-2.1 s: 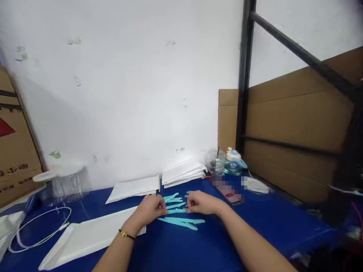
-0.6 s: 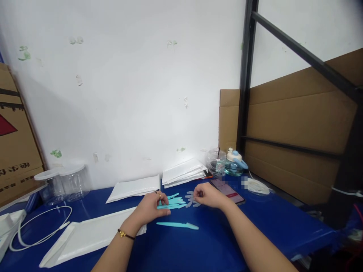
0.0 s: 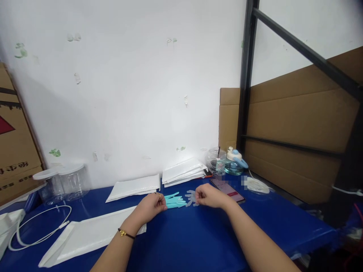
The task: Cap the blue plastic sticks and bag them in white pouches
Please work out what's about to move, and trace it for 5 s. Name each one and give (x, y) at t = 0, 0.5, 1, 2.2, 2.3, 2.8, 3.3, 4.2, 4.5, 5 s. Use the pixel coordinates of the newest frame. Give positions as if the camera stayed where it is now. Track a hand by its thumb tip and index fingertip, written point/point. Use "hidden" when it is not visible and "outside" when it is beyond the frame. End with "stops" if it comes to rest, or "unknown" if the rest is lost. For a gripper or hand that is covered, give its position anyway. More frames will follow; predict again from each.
blue plastic stick: hidden hidden hidden (175, 200) (176, 201) (175, 210) (178, 229) stops
clear plastic cap: hidden (192, 187) (188, 187) (184, 196) (183, 199) (186, 205) (192, 220) stops
left hand: (167, 207)/(164, 209) (169, 194)/(168, 204) (170, 196)/(170, 203) (172, 201)/(172, 209) (172, 202)/(173, 211) (178, 215)/(176, 215) (169, 210)/(170, 206) (170, 213)/(171, 214) (170, 207)/(169, 210) (174, 211)/(173, 213)
right hand: (198, 203)/(197, 204) (192, 188)/(194, 191) (191, 187)/(191, 189) (185, 196)/(185, 197) (184, 198)/(184, 200) (196, 191)/(195, 193) (199, 205)/(198, 204) (192, 204)/(192, 203) (191, 202)/(192, 202) (189, 209)/(189, 209)

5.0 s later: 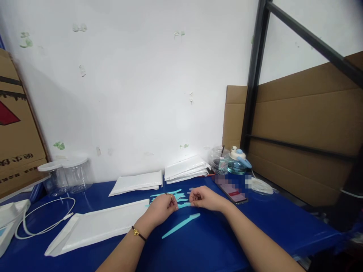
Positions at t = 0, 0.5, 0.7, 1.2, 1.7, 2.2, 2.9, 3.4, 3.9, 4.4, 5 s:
blue plastic stick: (180, 206) (177, 216) stops
blue plastic stick: hidden (172, 203) (172, 204) (176, 203) (177, 204) (178, 203) (178, 203) (178, 204) (178, 209) (179, 210) (176, 212)
clear plastic cap: (189, 204) (191, 212) (191, 212) (191, 212) hidden hidden hidden hidden hidden hidden hidden
left hand: (177, 208)/(176, 210) (167, 205)/(169, 203) (167, 205)/(168, 202) (168, 207)/(170, 208) (172, 211)/(171, 211) (174, 212)/(173, 211) (172, 212)/(171, 211) (174, 212)/(172, 211) (174, 212)/(173, 212) (176, 213)/(174, 213) (171, 203)/(173, 202)
right hand: (192, 206)/(192, 206) (197, 200)/(193, 203) (194, 203)/(192, 204) (192, 206)/(191, 205) (190, 210)/(191, 210) (193, 211)/(194, 210) (196, 210)/(196, 211) (194, 212)/(193, 212) (194, 213)/(192, 213) (193, 213)/(191, 213) (204, 193)/(202, 195)

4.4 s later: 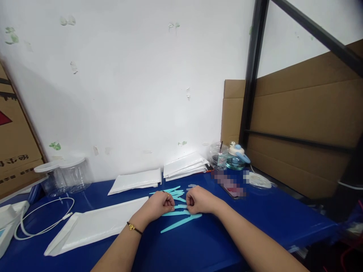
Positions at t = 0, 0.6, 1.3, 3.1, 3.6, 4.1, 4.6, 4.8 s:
left hand: (175, 209)/(173, 209) (170, 200)/(172, 199) (172, 203)/(173, 205) (167, 201)/(168, 198) (164, 199)/(166, 202) stops
right hand: (191, 209)/(189, 209) (203, 190)/(200, 191) (189, 201)/(188, 203) unknown

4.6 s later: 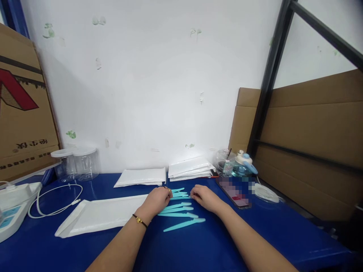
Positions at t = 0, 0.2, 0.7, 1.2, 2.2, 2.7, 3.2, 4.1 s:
left hand: (167, 197)/(171, 200) (168, 198)/(173, 201) (169, 196)/(170, 195) (169, 197)/(170, 199) (169, 198)/(171, 199) (171, 195)/(173, 193) (170, 195)/(175, 195) (165, 191)/(169, 190)
right hand: (194, 196)/(192, 199) (191, 198)/(189, 201) (204, 192)/(201, 192) (198, 197)/(197, 198) (192, 199)/(190, 198) (195, 189)/(192, 189) (195, 192)/(191, 193) (202, 188)/(197, 186)

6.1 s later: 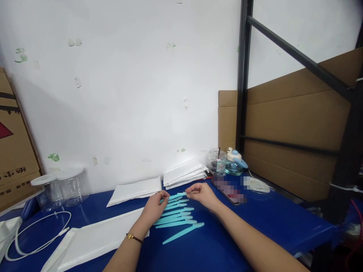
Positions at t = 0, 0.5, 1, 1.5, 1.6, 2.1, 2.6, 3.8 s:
blue plastic stick: hidden hidden (171, 204) (166, 188) (171, 191) (177, 195) (179, 195) hidden
left hand: (168, 197)/(170, 200) (165, 201)/(168, 198) (164, 207)/(165, 206) (166, 193)/(166, 197) (169, 194)/(170, 202) (174, 195)/(176, 207) (174, 197)/(177, 208) (178, 225)/(179, 217)
right hand: (186, 197)/(187, 192) (196, 187)/(193, 186) (199, 199)/(192, 195) (200, 200)/(197, 200) (198, 196)/(197, 197) (193, 185)/(194, 182) (191, 187)/(192, 185) (189, 226)/(180, 213)

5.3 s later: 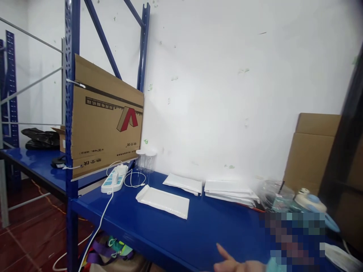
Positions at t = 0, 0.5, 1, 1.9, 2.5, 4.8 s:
white padded pouch: (164, 202) (167, 202) (185, 194) (224, 206) (219, 201) (222, 182)
bunch of blue plastic sticks: (276, 264) (274, 247) (272, 232) (244, 246) (313, 192) hidden

